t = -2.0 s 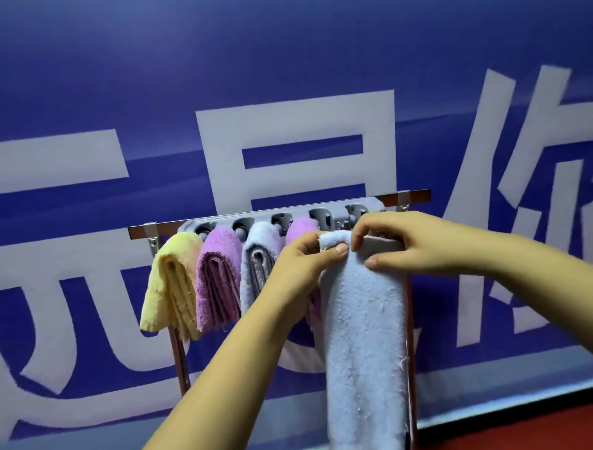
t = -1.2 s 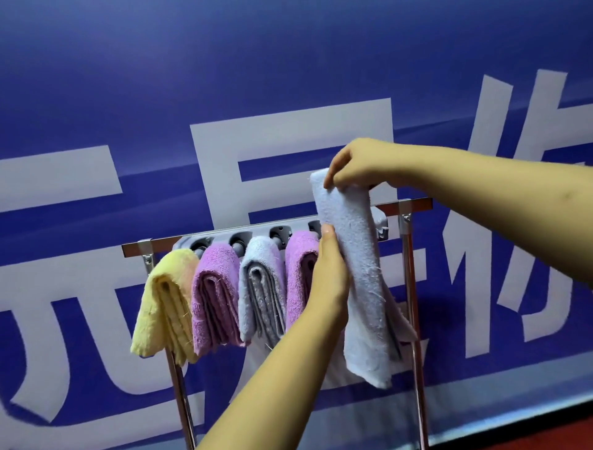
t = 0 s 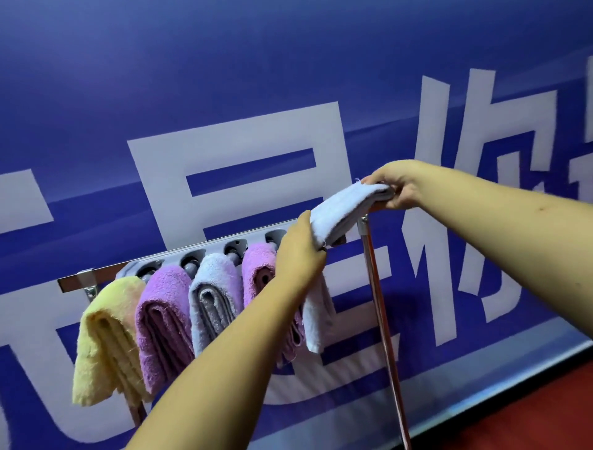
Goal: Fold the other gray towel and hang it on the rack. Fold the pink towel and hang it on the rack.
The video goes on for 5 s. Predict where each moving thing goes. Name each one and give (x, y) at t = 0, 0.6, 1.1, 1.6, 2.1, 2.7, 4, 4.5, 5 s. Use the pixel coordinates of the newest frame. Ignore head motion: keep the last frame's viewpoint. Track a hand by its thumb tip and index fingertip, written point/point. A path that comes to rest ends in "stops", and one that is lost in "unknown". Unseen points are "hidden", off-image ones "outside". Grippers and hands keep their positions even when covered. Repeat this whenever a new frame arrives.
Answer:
gray towel: (329, 227) (325, 257) (327, 281) (326, 285) (324, 284) (312, 295) stops
left hand: (319, 249)/(315, 216) (303, 243)/(317, 233) (339, 249)/(333, 239) (284, 237)/(291, 239) (281, 233)/(289, 236) (322, 376)/(316, 351) outside outside outside
right hand: (367, 190)/(362, 190) (381, 270)/(378, 270) (355, 296)/(346, 289) (323, 242)/(316, 243) (314, 230)/(304, 227) (341, 343)/(339, 346) outside outside outside

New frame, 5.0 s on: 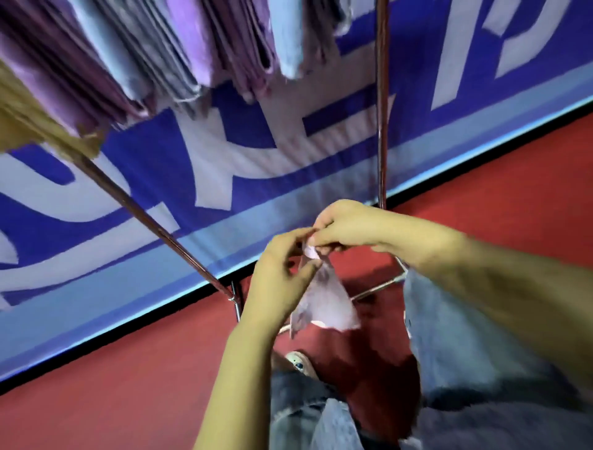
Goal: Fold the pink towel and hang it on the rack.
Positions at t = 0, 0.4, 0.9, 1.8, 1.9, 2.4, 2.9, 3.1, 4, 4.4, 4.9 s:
pink towel with stripes: (324, 297) (361, 260) (301, 168) (233, 164) (245, 150) (161, 126) (138, 178) (179, 214) (141, 187) (222, 211) (226, 197)
left hand: (319, 264)/(319, 228) (283, 142)/(273, 103) (222, 28)/outside (158, 12)/(141, 31) (164, 19)/(132, 36) outside outside/(84, 13) outside/(11, 24) outside (32, 147)/(38, 146) (188, 68)/(180, 82)
right hand: (312, 247)/(319, 253) (258, 131)/(256, 133) (207, 84)/(227, 96) (221, 87)/(161, 59) (233, 64)/(176, 32) (308, 144)/(283, 149) (185, 154)/(168, 120) (227, 196)/(253, 175) (369, 11)/(357, 32) (317, 51)/(300, 58) (212, 64)/(205, 81)

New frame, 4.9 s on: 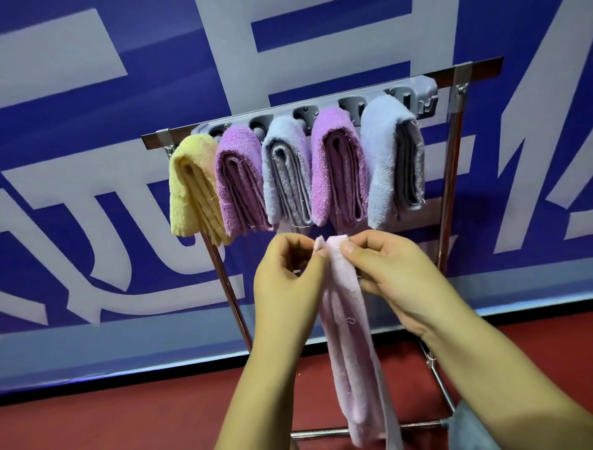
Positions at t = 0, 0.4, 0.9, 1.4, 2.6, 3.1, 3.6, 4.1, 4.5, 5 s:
pink towel with stripes: (354, 343) (352, 354) (353, 339) (379, 320) (334, 294) (344, 313) (353, 321) (361, 326) (357, 313) (343, 319)
left hand: (324, 241)/(319, 249) (335, 250)/(343, 247) (324, 264)/(325, 240) (326, 307)/(328, 269) (233, 206)/(232, 210) (271, 223)/(260, 235) (330, 231)/(324, 233) (327, 233)/(337, 228) (318, 253)/(290, 230) (317, 264)/(289, 261)
right hand: (337, 241)/(332, 252) (336, 239)/(331, 251) (351, 240)/(342, 243) (390, 200)/(380, 205) (406, 174)/(372, 183) (360, 195)/(359, 208) (334, 228)/(326, 219) (328, 237)/(325, 208) (359, 222)/(349, 204) (360, 232)/(344, 215)

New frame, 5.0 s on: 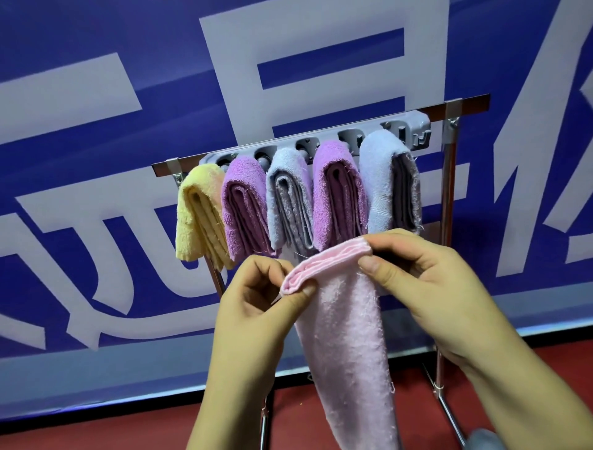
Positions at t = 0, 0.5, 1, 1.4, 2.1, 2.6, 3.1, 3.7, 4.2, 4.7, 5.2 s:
pink towel with stripes: (345, 348) (361, 349) (373, 345) (354, 340) (363, 332) (349, 309) (349, 297) (337, 289) (339, 288) (339, 294) (336, 308)
left hand: (319, 293)/(292, 290) (333, 300)/(330, 263) (335, 308)/(324, 294) (315, 258)/(301, 228) (358, 220)/(346, 209) (347, 188)/(338, 183) (329, 167)/(317, 164) (323, 135)/(309, 134) (310, 121)/(298, 127) (308, 125)/(298, 132) (302, 169)/(295, 172)
right hand: (360, 262)/(344, 245) (368, 269)/(349, 248) (383, 262)/(365, 243) (388, 252)/(373, 219) (378, 216)/(372, 213) (363, 319)/(372, 304) (372, 292)/(375, 279) (374, 319)/(358, 320) (368, 312)/(378, 316) (379, 327)/(354, 321) (372, 352)/(343, 352)

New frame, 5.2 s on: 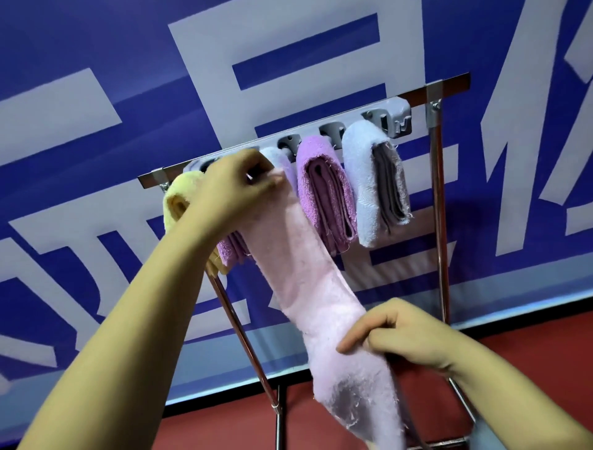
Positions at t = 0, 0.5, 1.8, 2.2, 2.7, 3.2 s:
pink towel with stripes: (324, 306) (350, 351) (349, 346) (349, 354) (357, 349) (370, 337)
left hand: (280, 169)/(274, 172) (302, 250)/(316, 276) (315, 281)/(283, 222) (330, 275)/(298, 228) (346, 280)/(309, 226) (335, 267)/(308, 226)
right hand: (365, 346)/(335, 349) (364, 280)/(340, 263) (362, 239)/(333, 224) (365, 255)/(343, 237) (359, 267)/(343, 244) (360, 259)/(346, 228)

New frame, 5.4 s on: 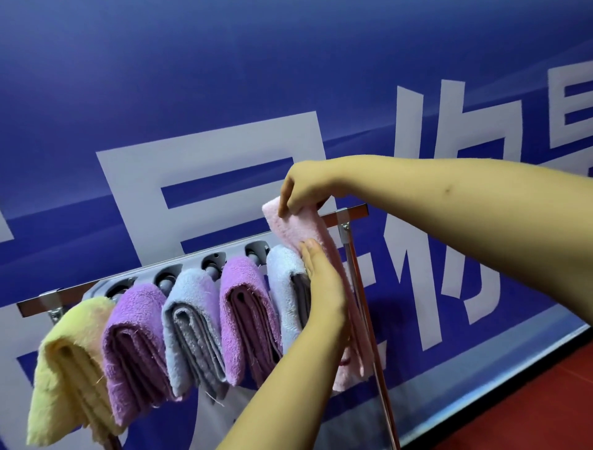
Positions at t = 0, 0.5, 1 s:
pink towel with stripes: (337, 274) (337, 252) (339, 265)
right hand: (292, 209)/(276, 217) (324, 170)/(327, 168) (370, 281)/(370, 279)

